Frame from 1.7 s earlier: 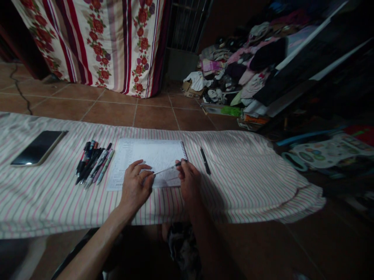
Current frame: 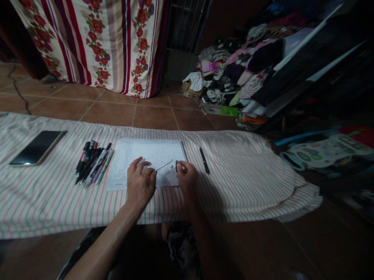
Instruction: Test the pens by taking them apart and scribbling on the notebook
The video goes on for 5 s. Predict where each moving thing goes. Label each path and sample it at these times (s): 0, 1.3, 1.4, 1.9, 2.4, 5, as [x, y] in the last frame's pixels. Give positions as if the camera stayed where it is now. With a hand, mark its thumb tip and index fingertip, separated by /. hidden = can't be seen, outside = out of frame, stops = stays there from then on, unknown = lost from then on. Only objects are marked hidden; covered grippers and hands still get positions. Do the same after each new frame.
purple pen barrel: [150, 174] [150, 173] [148, 173] [148, 172] [145, 169] [141, 174]
left hand: [154, 172]/[156, 172] [161, 176]/[161, 174] [159, 176]/[159, 174] [147, 175]/[149, 170] [147, 171]/[148, 169] unknown

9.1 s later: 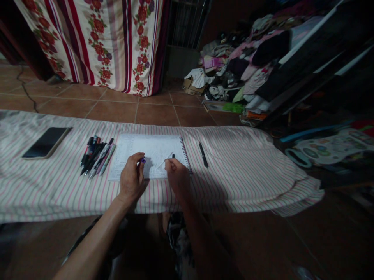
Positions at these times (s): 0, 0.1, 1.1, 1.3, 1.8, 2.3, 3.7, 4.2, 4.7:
purple pen barrel: [141, 162] [141, 162] [149, 160] [153, 161] [159, 164] [159, 164] [152, 172] [120, 198] hidden
thin white ink refill: [167, 160] [166, 161] [164, 161] [165, 160] [168, 158] [167, 158] [163, 166] [174, 161] [171, 253]
left hand: [141, 163]/[144, 156] [141, 164]/[144, 156] [148, 165]/[149, 159] [152, 165]/[153, 159] [161, 166]/[158, 167] [158, 165]/[156, 167] [156, 171]/[156, 172] [125, 198]/[140, 188] unknown
right hand: [168, 161]/[165, 165] [166, 162]/[162, 164] [172, 160]/[168, 156] [175, 159]/[171, 155] [176, 159]/[172, 155] [175, 159]/[171, 156] [167, 158]/[162, 162] [179, 154]/[174, 156] unknown

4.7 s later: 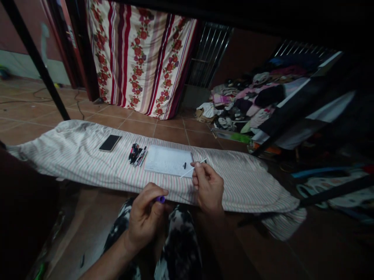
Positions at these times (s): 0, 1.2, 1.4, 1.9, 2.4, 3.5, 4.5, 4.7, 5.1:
purple pen barrel: [160, 200] [152, 276] outside outside [161, 274] [164, 261] [165, 254] stops
thin white ink refill: [192, 170] hidden outside outside outside [190, 254] [187, 250] stops
left hand: [161, 202]/[168, 195] outside/[160, 266] outside/[163, 277] outside/[171, 279] outside/[173, 268] [166, 271]/[174, 254] [167, 266]/[171, 247] [166, 263]/[166, 248] [166, 263]/[166, 250]

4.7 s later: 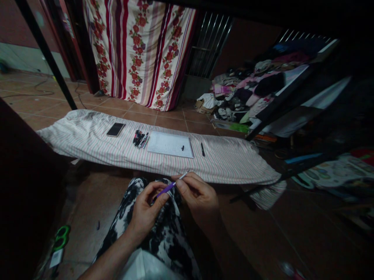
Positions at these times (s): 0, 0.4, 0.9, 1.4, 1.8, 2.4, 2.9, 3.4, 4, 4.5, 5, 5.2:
left hand: [167, 193]/[167, 187] [167, 193]/[167, 189] [165, 195]/[167, 188] [163, 195]/[161, 188] [162, 195]/[160, 189] [162, 195]/[159, 189] [162, 196]/[159, 190] [161, 195]/[158, 190] [157, 194]/[157, 188] [156, 190]/[159, 189] [156, 187]/[157, 204] [156, 189]/[156, 204]
right hand: [178, 181]/[172, 183] [178, 181]/[172, 184] [177, 181]/[176, 177] [182, 180]/[180, 181] [180, 181]/[178, 182] [182, 182]/[180, 183] [182, 182]/[181, 183] [181, 181]/[179, 182] [185, 179]/[184, 180] [181, 184]/[178, 185] stops

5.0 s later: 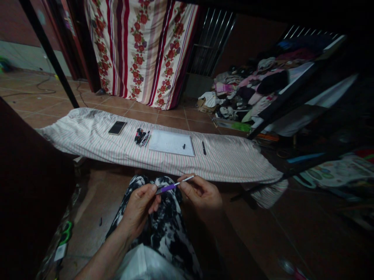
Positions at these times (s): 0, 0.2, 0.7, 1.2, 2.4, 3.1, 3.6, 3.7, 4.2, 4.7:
left hand: [158, 184]/[159, 200] [158, 186]/[158, 200] [157, 187]/[161, 191] [159, 190]/[161, 198] [155, 186]/[159, 202] [156, 189]/[158, 205] [161, 195]/[162, 195] [161, 197]/[161, 193] stops
right hand: [180, 183]/[179, 183] [179, 183]/[178, 183] [180, 182]/[179, 182] [181, 182]/[179, 183] [179, 183]/[175, 186] [177, 184]/[174, 185] [180, 185]/[176, 187] [180, 186]/[175, 189] stops

